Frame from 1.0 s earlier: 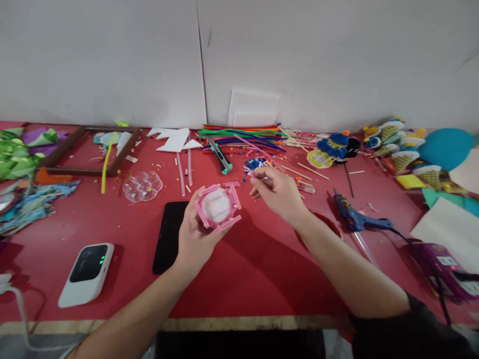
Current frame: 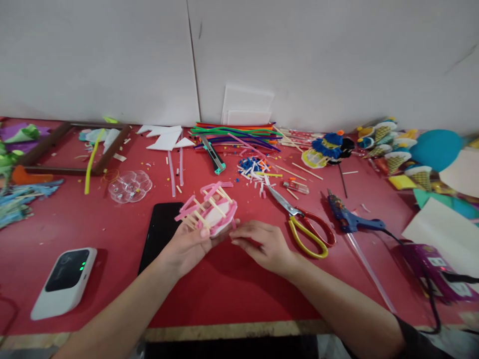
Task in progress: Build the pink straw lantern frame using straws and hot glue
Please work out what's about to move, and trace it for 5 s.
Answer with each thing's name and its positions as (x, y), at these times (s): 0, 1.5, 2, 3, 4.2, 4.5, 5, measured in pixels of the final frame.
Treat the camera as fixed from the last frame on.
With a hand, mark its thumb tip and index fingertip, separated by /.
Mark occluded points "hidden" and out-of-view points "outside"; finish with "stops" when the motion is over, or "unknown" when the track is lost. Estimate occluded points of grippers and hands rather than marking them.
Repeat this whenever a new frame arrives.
pink straw lantern frame: (210, 210) (219, 219) (229, 235) (230, 237) stops
short pink straw piece: (234, 225) (251, 218) (234, 250) stops
left hand: (214, 230)/(221, 204) (234, 238)/(216, 202) (239, 257)/(231, 213) (239, 258)/(233, 215) stops
right hand: (235, 241)/(225, 241) (245, 234)/(253, 211) (234, 269)/(233, 233) (236, 274)/(230, 233) (235, 265)/(230, 235) (235, 264)/(230, 234) (238, 266)/(234, 233)

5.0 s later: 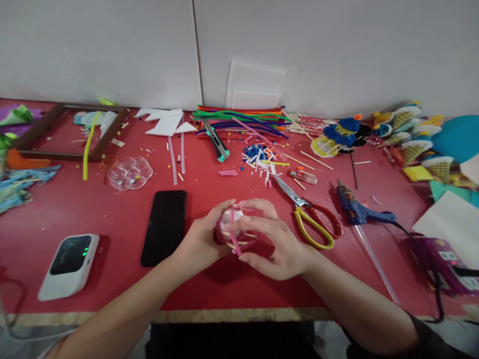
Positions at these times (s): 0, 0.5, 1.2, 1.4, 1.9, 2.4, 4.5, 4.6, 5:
pink straw lantern frame: (234, 227) (234, 227) (234, 225) (234, 225) (234, 225) (234, 226) (229, 221) (227, 221) (234, 217)
short pink straw piece: (235, 241) (235, 241) (235, 240) (235, 240) (234, 240) (234, 241) (213, 245) (212, 244) (224, 243)
left hand: (239, 248)/(237, 205) (241, 248)/(236, 205) (239, 249)/(235, 205) (239, 248)/(235, 205) (239, 248)/(235, 205) (239, 248)/(236, 204) (230, 222)/(219, 191) unknown
right hand: (242, 256)/(239, 222) (241, 254)/(240, 222) (242, 253)/(248, 215) (242, 254)/(247, 213) (240, 253)/(233, 224) (241, 253)/(231, 226) (244, 237)/(250, 220) (243, 235)/(244, 223) (250, 236)/(249, 214)

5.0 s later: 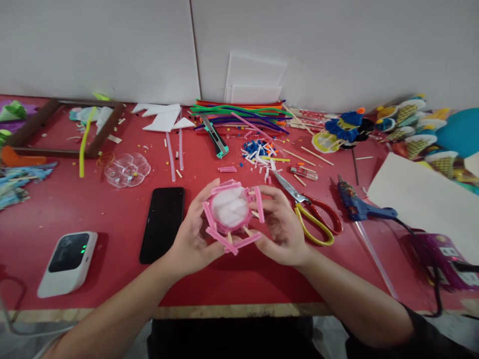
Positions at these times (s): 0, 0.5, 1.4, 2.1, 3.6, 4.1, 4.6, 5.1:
pink straw lantern frame: (232, 214) (232, 216) (233, 209) (244, 207) (226, 205) (223, 203) (224, 207) (227, 221)
short pink straw piece: (222, 240) (224, 246) (232, 234) hidden hidden hidden hidden hidden
left hand: (240, 245)/(220, 186) (239, 243)/(218, 188) (244, 245)/(219, 190) (220, 207)/(224, 186) (239, 238)/(220, 184) (239, 230)/(221, 186) (234, 224)/(217, 189) (229, 221)/(209, 188)
right hand: (248, 233)/(247, 211) (245, 234)/(247, 214) (246, 222)/(248, 203) (253, 202)/(252, 202) (243, 225)/(243, 200) (244, 225)/(245, 208) (258, 193)/(256, 187) (238, 171)/(233, 173)

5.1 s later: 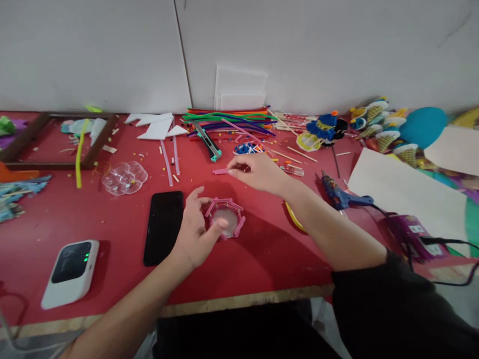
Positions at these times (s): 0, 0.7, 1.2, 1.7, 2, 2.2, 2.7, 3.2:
short pink straw piece: (222, 171) (221, 200) stops
left hand: (227, 218)/(207, 190) (214, 198)/(213, 196) (214, 198)/(211, 196) (213, 199)/(209, 201) (217, 199)/(210, 197) (217, 199)/(211, 197) (216, 200)/(210, 196) (218, 203)/(211, 195)
right hand: (232, 172)/(228, 175) (226, 199)/(224, 203) (225, 199)/(223, 204) (227, 201)/(226, 199) (231, 201)/(224, 202) (233, 201)/(224, 204) (233, 200)/(224, 202) (245, 173)/(238, 169)

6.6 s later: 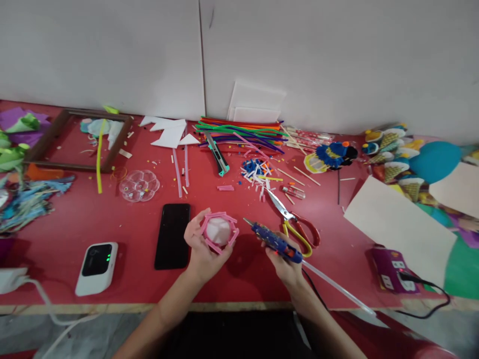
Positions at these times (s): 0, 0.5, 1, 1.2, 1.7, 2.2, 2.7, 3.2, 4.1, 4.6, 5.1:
pink straw lantern frame: (221, 235) (220, 230) (226, 229) (223, 230) (228, 232) (231, 228) (220, 221) (215, 216) (214, 218) (211, 218) (209, 215)
blue hot glue gun: (276, 242) (281, 245) (283, 237) (283, 233) (287, 232) (284, 237) (279, 243) (280, 254) (270, 255) (270, 255) (270, 246)
right hand: (266, 248)/(264, 247) (266, 251)/(265, 252) (272, 248)/(269, 245) (271, 246)/(266, 243) (252, 246)/(261, 239) (246, 247)/(255, 242) (252, 248)/(253, 247) (266, 260)/(262, 257) (269, 265)/(268, 263) (269, 261)/(268, 262) (262, 247)/(262, 249)

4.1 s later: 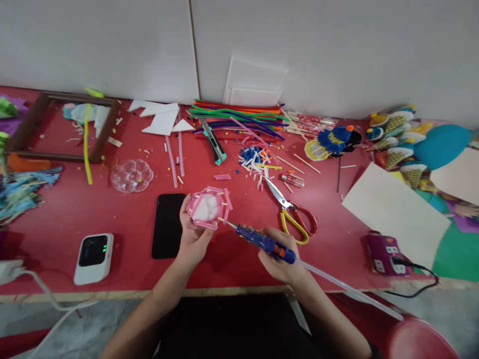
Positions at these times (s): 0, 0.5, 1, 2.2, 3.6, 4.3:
pink straw lantern frame: (209, 207) (207, 208) (204, 205) (197, 189) (209, 199) (209, 200)
blue hot glue gun: (265, 243) (265, 244) (264, 232) (279, 220) (264, 235) (264, 236)
left hand: (217, 223)/(192, 197) (216, 223)/(189, 196) (214, 222)/(189, 197) (213, 204)/(186, 180) (221, 214)/(192, 186) (219, 213)/(190, 188)
right hand: (265, 252)/(264, 251) (264, 249)/(264, 249) (258, 235)/(258, 237) (274, 218)/(272, 209) (256, 232)/(254, 233) (259, 233)/(258, 234)

